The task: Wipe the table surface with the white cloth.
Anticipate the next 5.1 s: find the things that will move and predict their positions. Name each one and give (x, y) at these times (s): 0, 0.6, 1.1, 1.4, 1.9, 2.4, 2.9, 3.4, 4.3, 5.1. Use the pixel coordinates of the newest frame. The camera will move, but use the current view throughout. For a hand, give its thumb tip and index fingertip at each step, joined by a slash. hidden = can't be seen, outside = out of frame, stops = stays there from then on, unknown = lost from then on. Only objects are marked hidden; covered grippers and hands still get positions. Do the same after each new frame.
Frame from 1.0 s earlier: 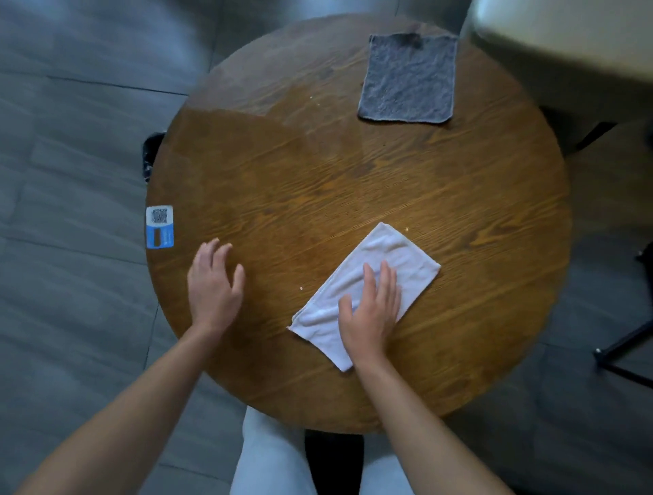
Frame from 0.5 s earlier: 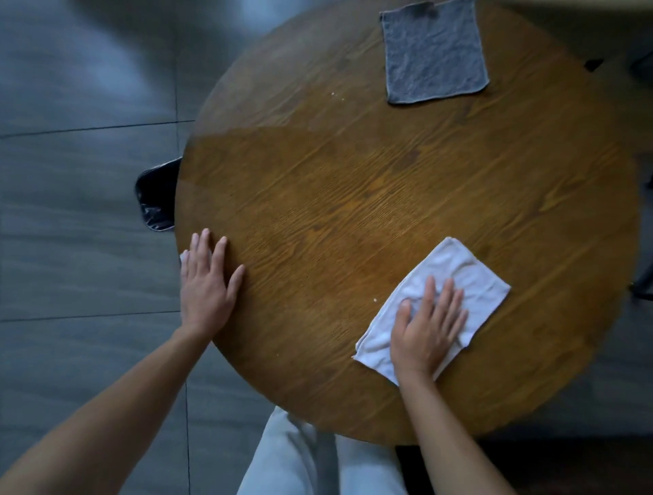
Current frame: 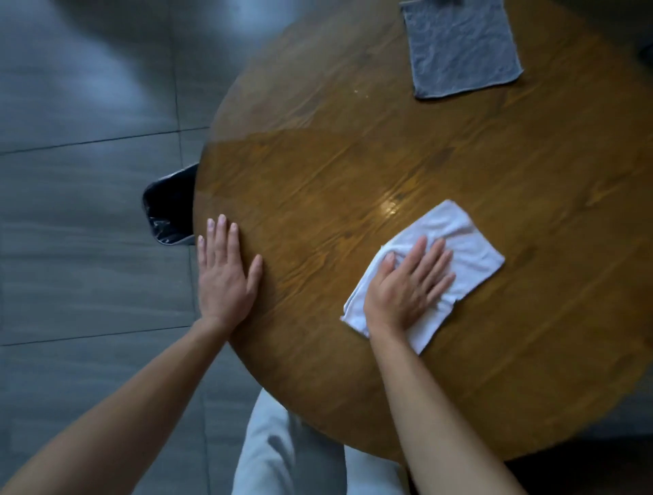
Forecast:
white cloth: (423, 275) (270, 174) (316, 323) (400, 285) (341, 171) (404, 347) (305, 320) (474, 347) (303, 152) (569, 342)
left hand: (257, 254)/(229, 224) (239, 279)/(214, 248) (210, 246)/(190, 220) (240, 223)/(211, 192) (240, 222)/(222, 191) (250, 219)/(229, 185) (245, 202)/(236, 174) (267, 223)/(248, 187) (270, 215)/(250, 185) (294, 221)/(281, 188)
right hand: (394, 255)/(425, 243) (228, 180)/(230, 152) (287, 345)/(272, 316) (365, 287)/(368, 252) (301, 176)/(304, 149) (375, 351)/(366, 317) (275, 344)/(264, 316) (440, 341)/(455, 308) (271, 163)/(263, 138) (546, 330)/(583, 317)

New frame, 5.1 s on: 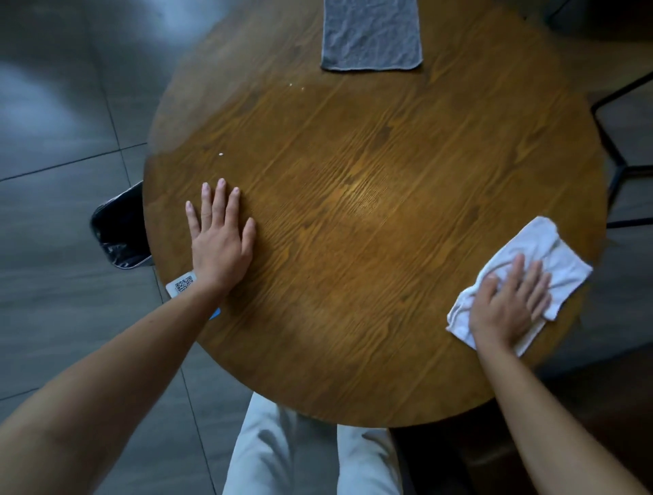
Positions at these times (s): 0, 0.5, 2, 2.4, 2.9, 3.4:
white cloth: (518, 287) (297, 248) (436, 263) (540, 137) (526, 44) (510, 48)
left hand: (249, 219)/(231, 189) (193, 230)/(193, 206) (385, 219)/(373, 244) (471, 56)/(470, 66) outside (479, 4)/outside
right hand: (497, 279)/(525, 262) (263, 254)/(266, 224) (502, 327)/(522, 332) outside (626, 25)/(618, 33) (570, 35)/(582, 7)

